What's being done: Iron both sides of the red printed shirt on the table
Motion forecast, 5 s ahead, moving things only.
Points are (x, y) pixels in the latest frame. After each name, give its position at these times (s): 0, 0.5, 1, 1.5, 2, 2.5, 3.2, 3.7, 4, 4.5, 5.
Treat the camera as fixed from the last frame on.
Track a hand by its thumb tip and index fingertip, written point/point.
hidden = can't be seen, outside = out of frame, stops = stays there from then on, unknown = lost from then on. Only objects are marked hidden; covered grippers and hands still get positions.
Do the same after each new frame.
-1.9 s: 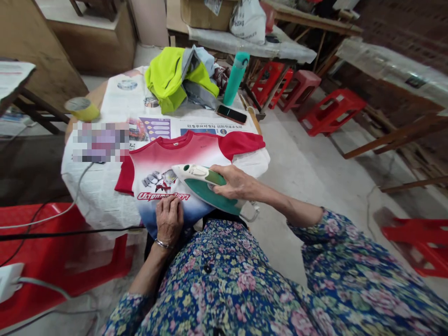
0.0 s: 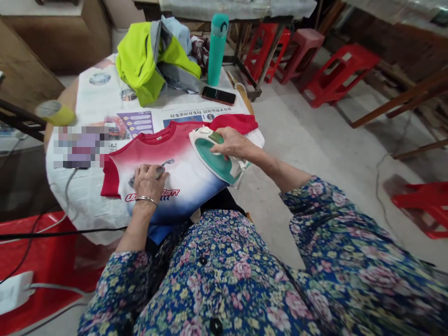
green and white iron: (215, 156) (199, 162) (207, 154) (197, 149) (207, 171) (196, 151) (212, 174) (186, 150) (179, 145) (173, 146) (167, 149)
left hand: (164, 172)/(160, 169) (159, 171)/(158, 170) (168, 179)/(168, 167) (169, 178)/(168, 167) (166, 179)/(165, 172) (166, 176)/(166, 176) (166, 180)/(164, 173) stops
right hand: (213, 151)/(214, 148) (197, 160)/(197, 155) (200, 148)/(206, 144) (192, 143)/(193, 137) (204, 171)/(205, 163) (192, 148)/(194, 143) (210, 169)/(211, 163) (185, 148)/(182, 141) (178, 144)/(171, 138) (172, 142)/(166, 137) (165, 146)/(160, 140)

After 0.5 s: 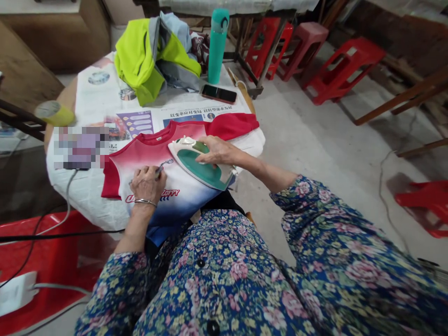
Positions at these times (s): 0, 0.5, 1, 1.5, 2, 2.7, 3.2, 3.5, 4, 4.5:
green and white iron: (199, 162) (207, 155) (197, 150) (207, 172) (196, 152) (212, 175) (186, 150) (179, 146) (172, 147) (166, 150)
left hand: (159, 171)/(158, 170) (169, 180)/(168, 168) (169, 178)/(168, 168) (166, 180)/(165, 172) (166, 177)/(166, 177) (166, 180)/(164, 173) stops
right hand: (197, 161)/(196, 156) (200, 149)/(206, 145) (191, 144)/(193, 138) (204, 172)/(205, 164) (191, 148)/(194, 144) (210, 170)/(211, 164) (184, 149)/(181, 142) (178, 145)/(171, 139) (171, 143)/(166, 138) (165, 147)/(160, 141)

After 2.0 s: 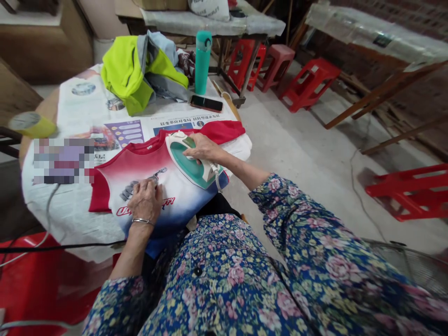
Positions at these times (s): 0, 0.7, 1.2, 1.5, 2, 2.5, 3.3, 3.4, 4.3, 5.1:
green and white iron: (188, 159) (206, 180) (178, 157) (171, 153) (165, 155) (159, 158) (180, 170) (183, 172) (182, 174) (186, 178)
right hand: (184, 155)/(186, 151) (204, 175)/(204, 170) (177, 156)/(174, 149) (170, 153)/(163, 146) (164, 151)/(158, 146) (157, 155)/(152, 149) (178, 168)/(177, 161) (180, 169)/(178, 162) (174, 173)/(179, 166) (185, 177)/(185, 170)

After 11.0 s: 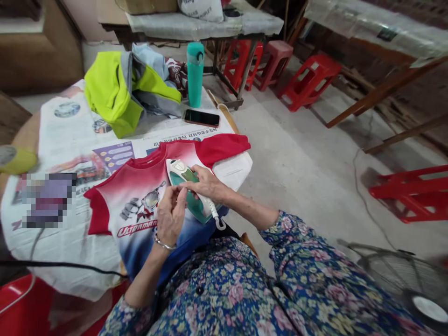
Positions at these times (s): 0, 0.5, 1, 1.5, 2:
green and white iron: (188, 188) (187, 185) (185, 186) (188, 190) (172, 184)
left hand: (184, 187)/(182, 192) (193, 182)/(193, 184) (138, 170)/(131, 164) (124, 167)/(119, 166) (130, 166)/(123, 162)
right hand: (173, 187)/(185, 178) (177, 174)/(184, 175) (175, 174)/(183, 174) (178, 179)/(185, 177) (154, 171)/(164, 170)

